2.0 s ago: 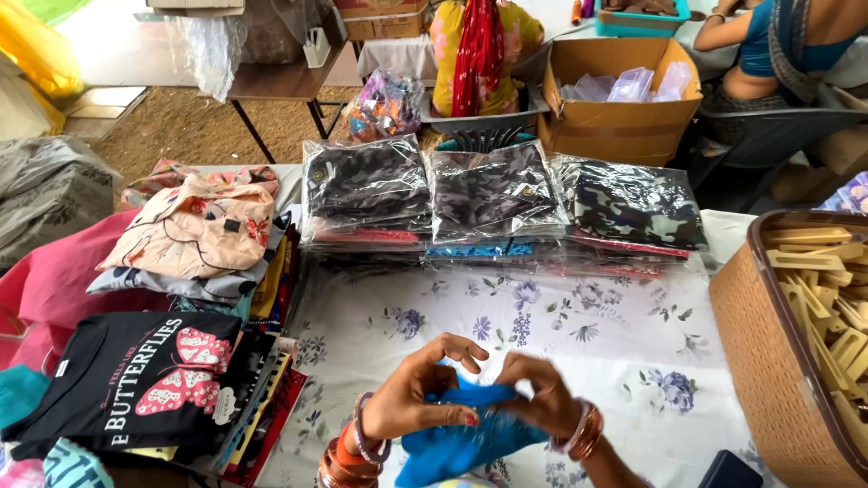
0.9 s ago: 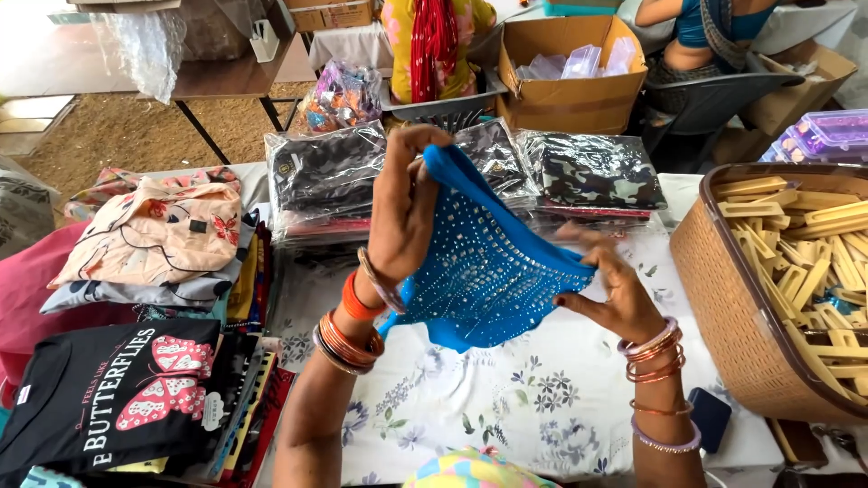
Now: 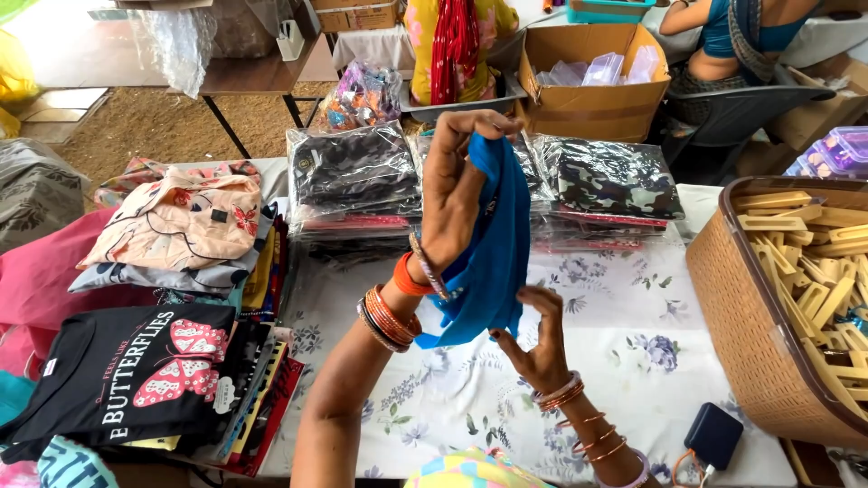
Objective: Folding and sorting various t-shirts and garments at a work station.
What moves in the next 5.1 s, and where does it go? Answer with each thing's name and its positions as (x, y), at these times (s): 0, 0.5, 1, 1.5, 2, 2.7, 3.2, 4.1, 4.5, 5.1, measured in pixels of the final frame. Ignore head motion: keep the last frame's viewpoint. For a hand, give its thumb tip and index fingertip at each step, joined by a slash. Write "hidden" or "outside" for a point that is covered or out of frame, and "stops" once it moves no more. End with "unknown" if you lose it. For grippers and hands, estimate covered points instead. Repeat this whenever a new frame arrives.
blue rhinestone t-shirt: (494, 251) (488, 265) (488, 270) (561, 301) (576, 319) (569, 341) (656, 261) (509, 319) (497, 318) (497, 320)
left hand: (490, 144)/(494, 134) (472, 170)/(495, 143) (424, 146)/(423, 129) (454, 236)/(469, 228) (469, 243)/(467, 237) (542, 205)/(537, 208) (612, 171)/(616, 170) (366, 340)/(358, 339) (456, 422)/(462, 379) (430, 387)/(432, 382)
right hand: (493, 330)/(523, 293) (506, 318)/(513, 300) (580, 287)/(582, 284) (684, 224)/(666, 225) (753, 234)/(735, 236) (675, 302)/(676, 297) (755, 267)/(762, 265) (502, 400)/(494, 386) (598, 402)/(618, 391) (608, 366)/(608, 365)

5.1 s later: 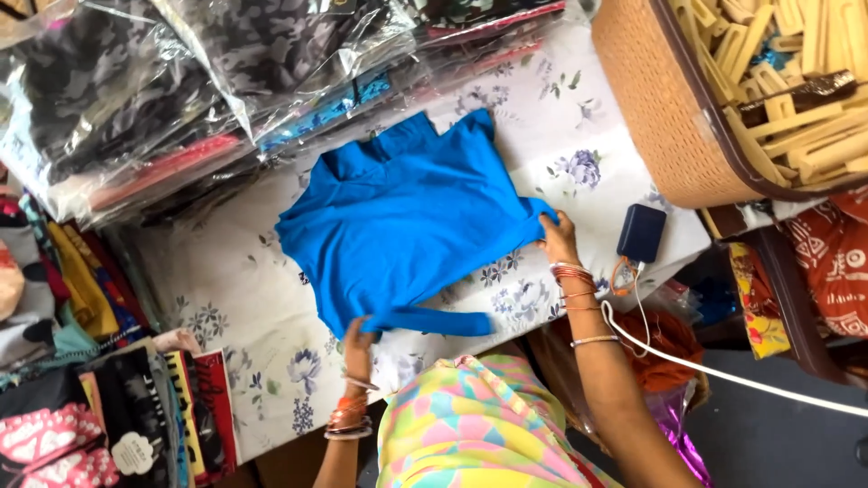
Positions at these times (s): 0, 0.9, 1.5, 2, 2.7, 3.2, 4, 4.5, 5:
blue rhinestone t-shirt: (410, 224) (442, 250) (449, 252) (453, 259) (431, 226) (426, 217) (436, 215) (437, 227) (452, 233)
left hand: (372, 326)/(372, 320) (369, 381)/(381, 375) (332, 303)/(329, 294) (341, 228)/(316, 212) (314, 191)/(291, 178) (382, 337)/(343, 331) (391, 382)/(375, 376) (408, 433)/(406, 408) (380, 330)/(360, 338)
right hand: (540, 215)/(540, 211) (590, 255)/(580, 236) (574, 211)/(575, 198) (511, 159)/(508, 135) (514, 123)/(513, 100) (539, 244)/(544, 215) (561, 255)/(557, 247) (575, 255)/(570, 248) (574, 262)/(591, 238)

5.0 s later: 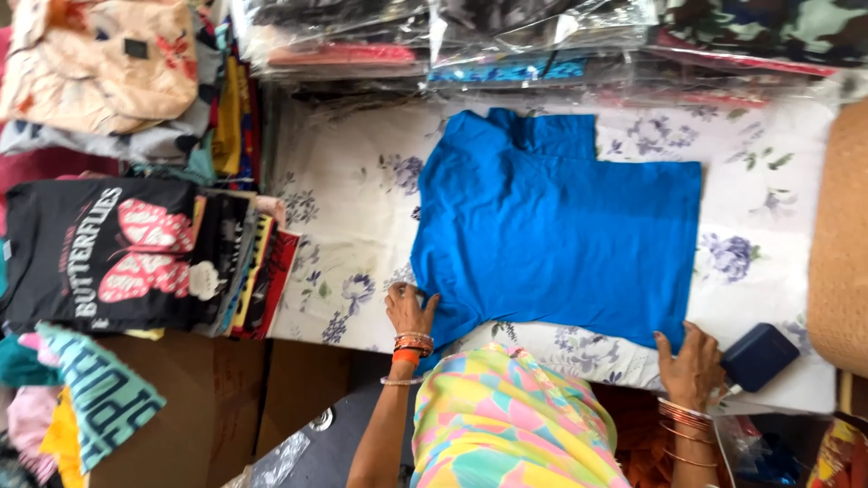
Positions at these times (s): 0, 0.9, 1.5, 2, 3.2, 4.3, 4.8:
left hand: (435, 292)/(415, 289) (414, 299)/(405, 303) (416, 306)/(401, 307) (402, 281)/(395, 285) (507, 288)/(502, 250) (445, 194)/(426, 172) (458, 187)/(439, 157)
right hand: (655, 336)/(688, 324) (656, 330)/(667, 331) (655, 335)/(690, 330) (661, 336)/(690, 332) (532, 288)/(542, 253) (647, 220)/(682, 194) (629, 187)/(659, 158)

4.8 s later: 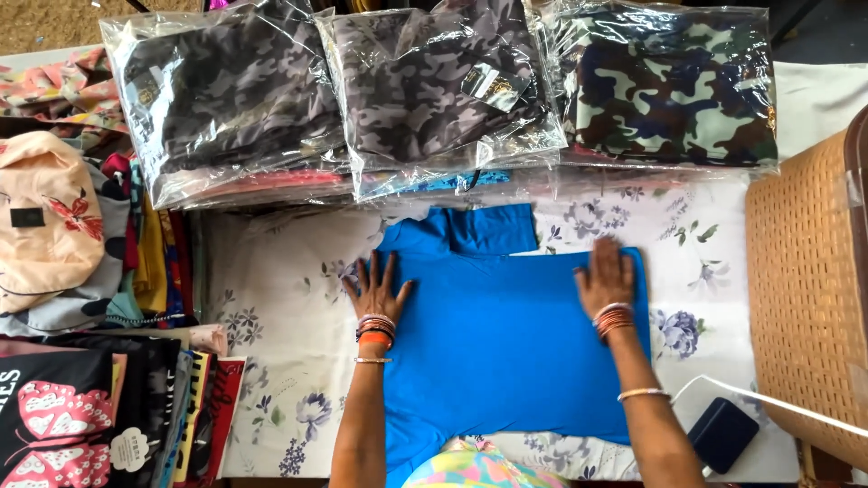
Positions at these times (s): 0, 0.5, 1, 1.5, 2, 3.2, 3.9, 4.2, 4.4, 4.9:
left hand: (413, 282)/(391, 253) (446, 294)/(432, 264) (446, 294)/(432, 263) (446, 293)/(436, 262) (384, 283)/(372, 257) (451, 370)/(434, 339) (385, 395)/(361, 372) (405, 475)/(367, 447) (396, 481)/(364, 472) (390, 469)/(393, 460)
right hand: (577, 267)/(599, 236) (562, 277)/(573, 250) (620, 254)/(618, 247) (500, 320)/(500, 285) (602, 265)/(631, 237) (513, 367)/(535, 333) (615, 395)/(649, 372) (596, 431)/(622, 399) (605, 435)/(629, 404) (595, 431)/(601, 405)

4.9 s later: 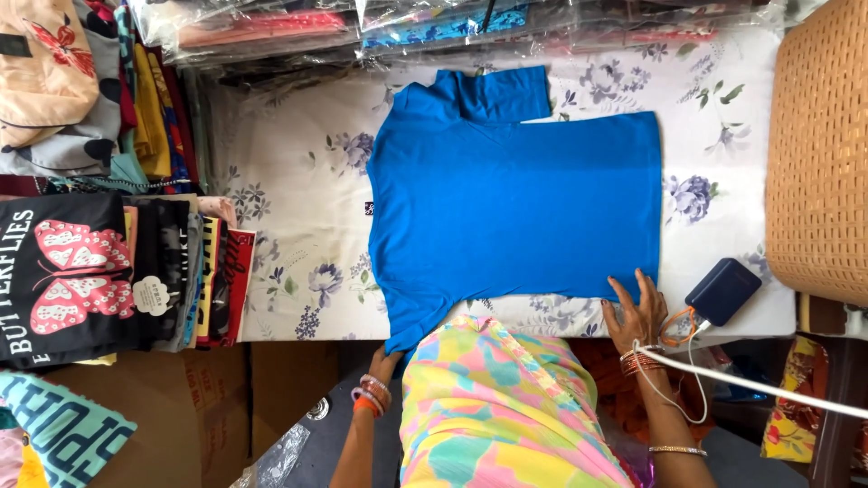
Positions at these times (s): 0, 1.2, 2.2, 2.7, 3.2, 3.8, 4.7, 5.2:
blue rhinestone t-shirt: (513, 210) (512, 181) (512, 188) (514, 187) (512, 187) (508, 211) stops
left hand: (401, 347)/(404, 342) (372, 167)/(369, 127) (387, 249)/(382, 246) (384, 256)/(375, 247) (371, 253)/(369, 250) (379, 283)/(367, 261) (418, 301)/(396, 269) (410, 303)/(387, 275)
right hand: (603, 303)/(611, 278) (628, 238)/(622, 230) (641, 245)/(657, 223) (641, 250)/(665, 230) (652, 252)/(669, 241) (633, 283)/(654, 260) (608, 268)/(631, 235) (589, 274)/(620, 245)

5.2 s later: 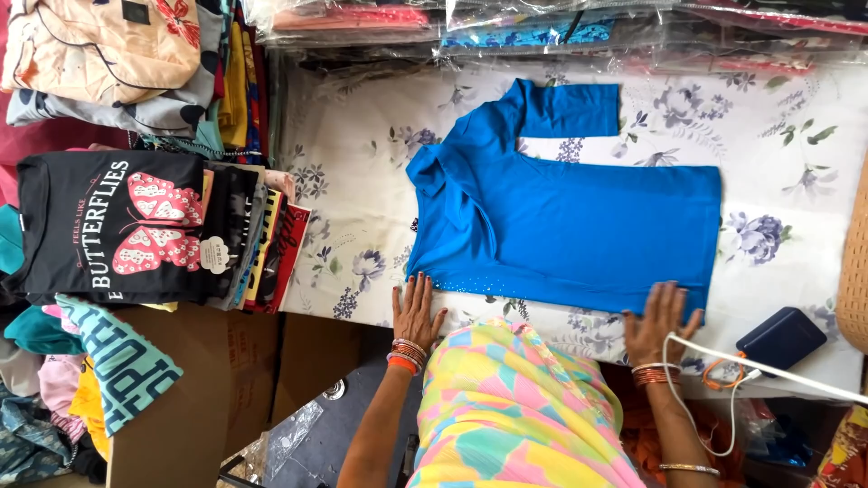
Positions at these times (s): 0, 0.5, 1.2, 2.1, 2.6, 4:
left hand: (445, 308)/(427, 276) (434, 306)/(418, 276) (416, 272)/(418, 265) (426, 261)/(411, 257) (419, 263)/(407, 259) (434, 253)/(425, 247)
right hand: (634, 308)/(671, 283) (646, 304)/(689, 283) (639, 273)/(679, 257) (440, 161)/(429, 149) (600, 169)/(608, 160) (590, 192)/(584, 192)

